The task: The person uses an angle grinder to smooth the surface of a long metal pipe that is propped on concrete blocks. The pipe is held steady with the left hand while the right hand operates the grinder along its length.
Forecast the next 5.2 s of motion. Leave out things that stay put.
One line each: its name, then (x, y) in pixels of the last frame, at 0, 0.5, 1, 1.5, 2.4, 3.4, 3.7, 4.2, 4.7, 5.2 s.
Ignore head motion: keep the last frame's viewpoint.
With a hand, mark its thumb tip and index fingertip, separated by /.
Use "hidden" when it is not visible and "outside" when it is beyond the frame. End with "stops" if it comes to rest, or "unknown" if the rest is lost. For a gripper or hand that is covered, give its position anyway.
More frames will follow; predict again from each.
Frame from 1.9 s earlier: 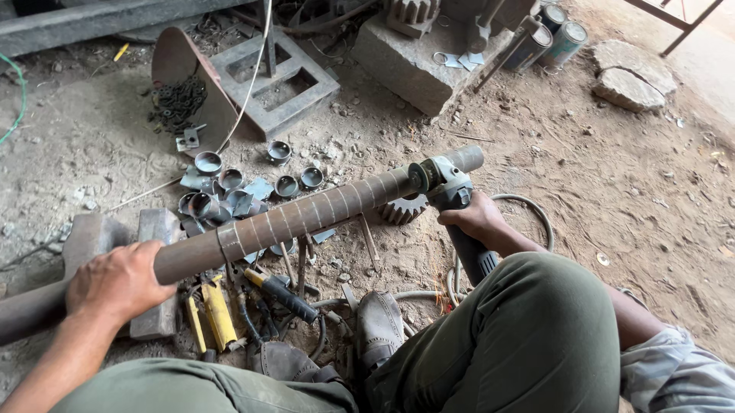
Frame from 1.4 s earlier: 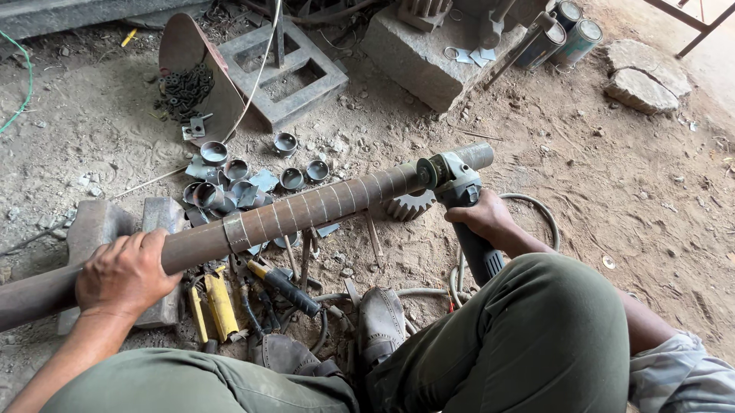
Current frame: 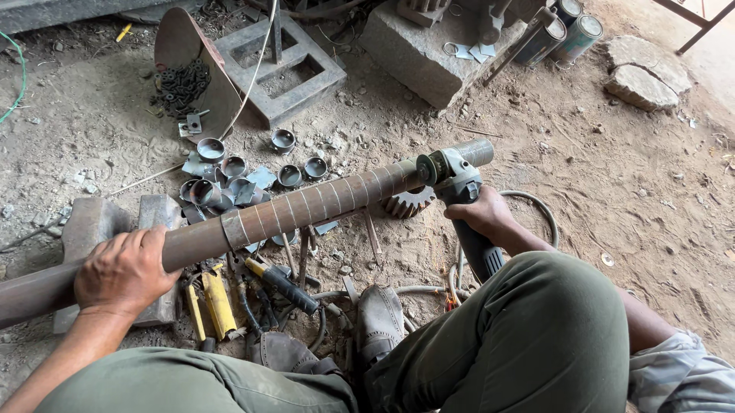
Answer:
long rusty metal pipe with white marks: (260, 223) (259, 222) (260, 221) (260, 222) (263, 220) (256, 218) (257, 218) (259, 219) (277, 214) (276, 214)
angle grinder: (465, 205) (465, 205) (467, 205) (467, 204) (468, 207) (487, 209) (470, 215) (460, 215) (465, 210) (467, 214)
left hand: (182, 273)/(158, 235) (178, 274)/(160, 237) (182, 275)/(156, 239) (180, 272)/(154, 240) (182, 261)/(157, 231) (163, 273)/(168, 236) (166, 274)/(170, 237) (168, 276)/(172, 241) (191, 266)/(189, 232) (191, 265)/(190, 235)
right hand: (449, 214)/(461, 208) (449, 212)/(459, 205) (450, 214)/(462, 210) (450, 214)/(462, 209) (453, 214)/(463, 208) (470, 208)/(478, 206) (453, 220)/(462, 210) (443, 222)/(451, 212) (448, 216)/(457, 206) (450, 220)/(461, 210)

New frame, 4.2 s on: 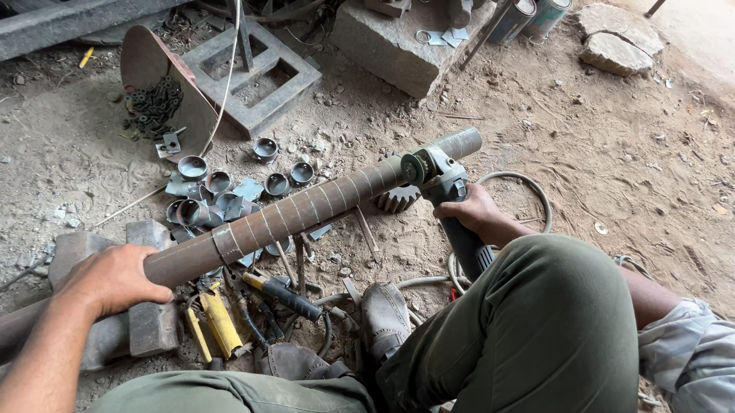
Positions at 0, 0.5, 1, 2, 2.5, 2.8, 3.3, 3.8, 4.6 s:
long rusty metal pipe with white marks: (252, 232) (269, 224) (268, 224) (271, 225) stops
left hand: (165, 301)/(165, 265) (188, 288)/(182, 254) (188, 288)/(183, 257) (190, 290)/(183, 257) (189, 291)/(183, 254) (189, 291)/(183, 254) (189, 291)/(183, 254) (190, 291)/(182, 253) (198, 289)/(181, 254)
right hand: (437, 212)/(443, 200) (440, 205)/(448, 194) (443, 209)/(453, 197) (445, 210)/(453, 202) (445, 210)/(452, 202) (446, 210)/(454, 201) (446, 210)/(453, 201) (445, 208)/(454, 198) (449, 207)/(459, 201)

